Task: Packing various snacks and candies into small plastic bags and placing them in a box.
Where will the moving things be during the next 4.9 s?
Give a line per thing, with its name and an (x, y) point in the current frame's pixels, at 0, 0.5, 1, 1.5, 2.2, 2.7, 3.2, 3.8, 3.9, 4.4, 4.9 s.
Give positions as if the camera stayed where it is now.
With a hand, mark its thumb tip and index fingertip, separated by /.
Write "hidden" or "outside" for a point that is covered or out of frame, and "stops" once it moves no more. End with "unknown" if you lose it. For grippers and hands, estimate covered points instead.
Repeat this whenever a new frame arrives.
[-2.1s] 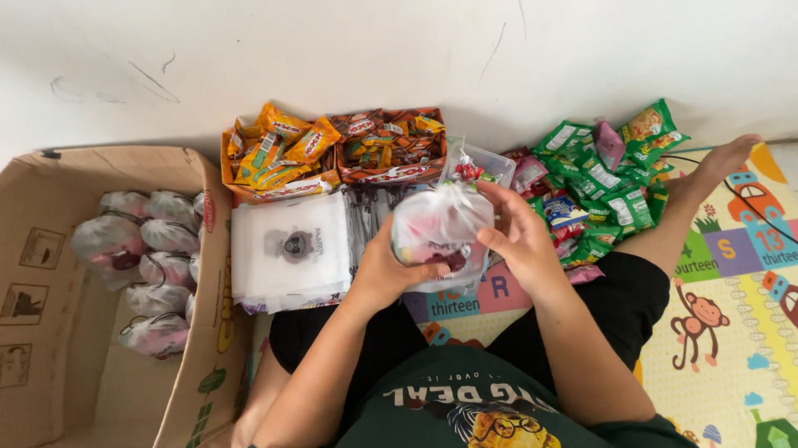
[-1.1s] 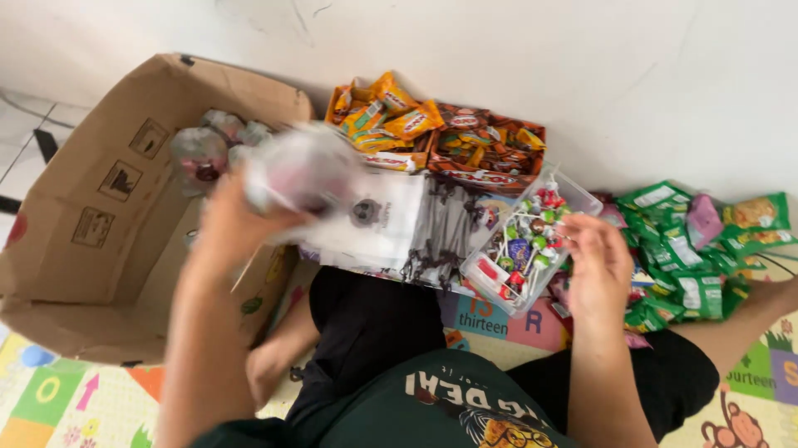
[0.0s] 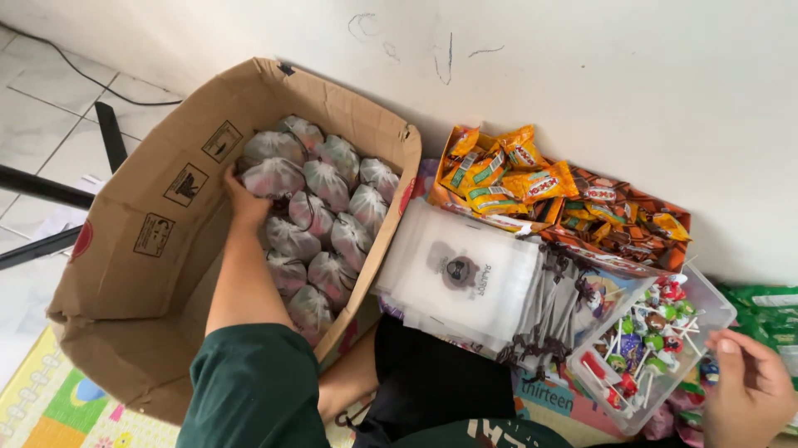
green Garuda Rosta packet: outside outside outside outside outside (731, 401) (682, 446) (710, 282) (721, 287) (740, 288) (740, 288)
left hand: (271, 200)/(237, 168) (258, 184)/(260, 174) (251, 177)/(244, 177) (372, 244)/(380, 224) (635, 392)/(653, 385) (702, 440)/(669, 363) outside/(698, 422) (643, 410)/(667, 387) (642, 410)/(668, 390) (633, 384)/(647, 373) (648, 390)/(666, 380)
right hand: (729, 336)/(728, 330) (713, 335)/(711, 329) (760, 360)/(760, 353) (789, 425)/(796, 418) outside outside/(734, 418) (632, 433)/(666, 414) (680, 285)/(745, 279) (696, 294)/(767, 290) outside outside

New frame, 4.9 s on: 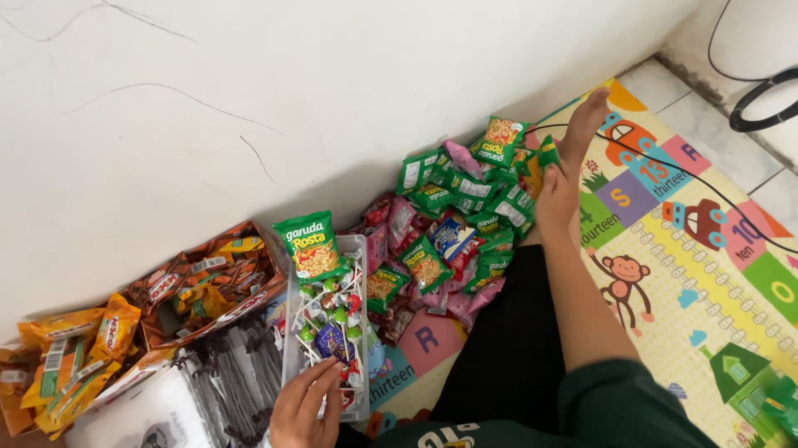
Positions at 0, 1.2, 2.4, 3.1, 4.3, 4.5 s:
small yellow-orange snack packet: (243, 246) (250, 249) (332, 434) (335, 311) (306, 308) (306, 308)
pink Hello Panda packet: (401, 220) (401, 220) (401, 220) (401, 220) (387, 278) (345, 370)
green Garuda Rosta packet: (544, 162) (449, 240) stops
left hand: (340, 382)/(339, 362) outside (295, 445)/(301, 447) (242, 429)/(251, 412) (313, 402)/(323, 382) (294, 377)/(334, 342)
right hand: (551, 171)/(546, 175) (259, 254)/(255, 239) (346, 407)/(354, 395) (351, 294)/(359, 298) (389, 290)/(406, 267) (347, 397)/(347, 399)

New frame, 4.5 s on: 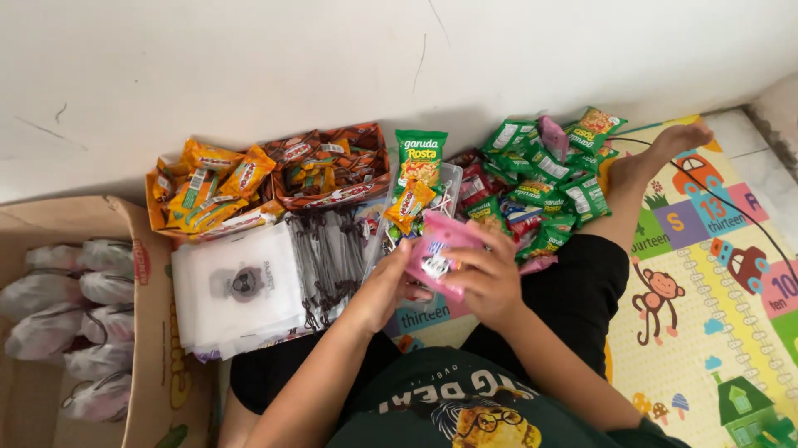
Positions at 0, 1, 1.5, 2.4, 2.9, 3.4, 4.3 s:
pink Hello Panda packet: (445, 255) (482, 235) (450, 167) (413, 185) stops
frosted drawstring bag with bear print: (244, 283) (244, 283) (244, 283) (244, 283) (244, 283) (286, 262) (365, 235)
left hand: (409, 243)/(429, 239) (436, 272)/(427, 246) (426, 247)/(414, 236) (399, 247)/(397, 227) (290, 260)/(275, 254) (342, 263)/(329, 243) (371, 280)/(380, 266)
right hand: (446, 274)/(442, 277) (493, 237)/(524, 212) (460, 161)/(468, 144) (429, 204)/(432, 194) (423, 209)/(429, 193) (408, 255)/(403, 242) (434, 256)/(422, 245)

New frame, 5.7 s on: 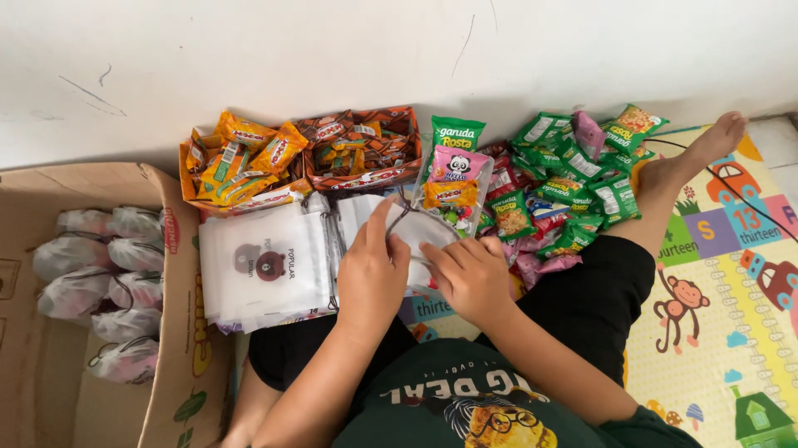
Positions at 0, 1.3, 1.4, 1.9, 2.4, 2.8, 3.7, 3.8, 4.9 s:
green Garuda Rosta packet: (456, 137) (508, 165) (492, 224) (474, 244) (422, 225) (389, 223) (411, 231) (425, 223) (432, 231)
frosted drawstring bag with bear print: (401, 234) (411, 229) (416, 235) (393, 228) (390, 232) (406, 238) (438, 246) (457, 243) (465, 253)
left hand: (393, 239)/(391, 201) (403, 240)/(400, 198) (411, 243)/(410, 199) (423, 255)/(425, 208) (447, 268)/(464, 228) (465, 285)/(494, 248) (487, 310)/(516, 276) (434, 252)/(406, 203) (429, 277)/(417, 233)
right hand: (426, 259)/(424, 248) (532, 143)/(575, 122) (524, 194)/(554, 175) (495, 254)/(491, 237) (461, 253)/(454, 240) (461, 263)/(442, 248) (498, 261)/(477, 251) (485, 242)/(462, 236) (461, 239)/(440, 236)

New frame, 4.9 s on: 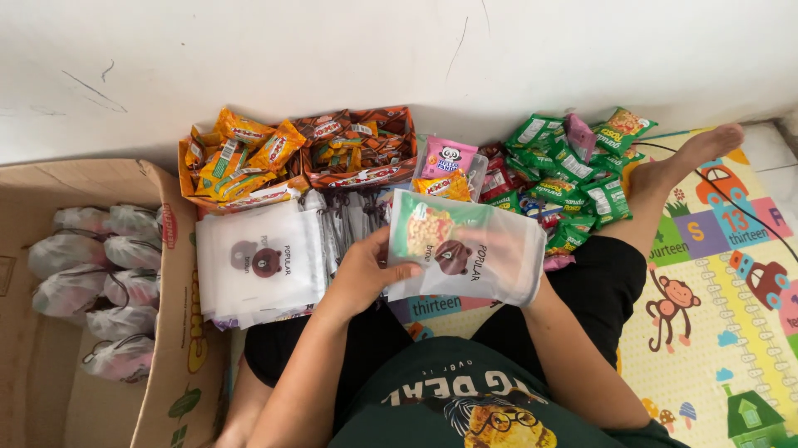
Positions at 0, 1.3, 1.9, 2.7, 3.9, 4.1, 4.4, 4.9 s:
green Garuda Rosta packet: (430, 229) (344, 206) (363, 207) (383, 216) (403, 232) (379, 221) (336, 211) (339, 192)
small yellow-orange snack packet: (443, 187) (443, 187) hidden hidden hidden hidden hidden (470, 185)
pink Hello Panda packet: (448, 159) (450, 154) (511, 177) (440, 231) (422, 272) (402, 262) (370, 251) (359, 243)
frosted drawstring bag with bear print: (463, 250) (382, 208) (403, 211) (419, 229) (431, 249) (417, 237) (384, 215) (384, 209)
left hand: (427, 271)/(415, 229) (359, 220)/(351, 213) (382, 221)/(370, 214) (410, 245)/(385, 220) (420, 263)/(409, 235) (401, 245)/(386, 225) (350, 227)/(349, 223) (338, 208)/(348, 205)
right hand: (458, 239)/(438, 236) (461, 159)/(470, 142) (528, 182)/(544, 163) (469, 247)/(470, 240) (454, 273)/(450, 252) (461, 251)/(462, 264) (491, 204)/(482, 196) (458, 192)/(466, 172)

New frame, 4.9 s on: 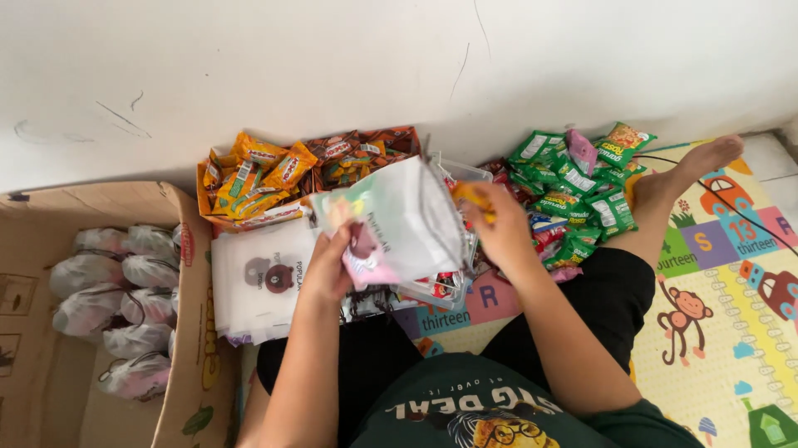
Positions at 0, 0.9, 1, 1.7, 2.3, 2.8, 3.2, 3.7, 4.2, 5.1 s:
green Garuda Rosta packet: (347, 209) (426, 217) (427, 218) (440, 229) (410, 202) (341, 182) (359, 209) (384, 190) (380, 193) (386, 196)
small yellow-orange snack packet: (473, 199) (495, 252) (496, 252) (478, 248) (461, 244) (397, 217) (412, 229) (429, 243) (440, 237) hidden
pink Hello Panda packet: (367, 258) (428, 267) (427, 269) (432, 276) (417, 259) (367, 240) (369, 278) (393, 251) (395, 246) (417, 242)
frosted drawstring bag with bear print: (390, 224) (454, 248) (454, 249) (457, 258) (437, 221) (389, 187) (398, 256) (424, 209) (425, 209) (427, 197)
left hand: (346, 224)/(355, 222) (428, 241)/(428, 223) (425, 249)/(429, 222) (445, 288)/(445, 235) (424, 252)/(419, 217) (345, 228)/(356, 204) (356, 250)/(372, 216) (375, 240)/(380, 214) (386, 245)/(384, 208) (409, 238)/(412, 218)
right hand: (462, 206)/(469, 187) (498, 265)/(499, 249) (498, 260)/(503, 245) (496, 255)/(500, 245) (512, 240)/(513, 228) (461, 246)/(471, 240) (460, 245)/(466, 246) (482, 225)/(488, 207) (496, 224)/(501, 227) (478, 248)/(502, 182)

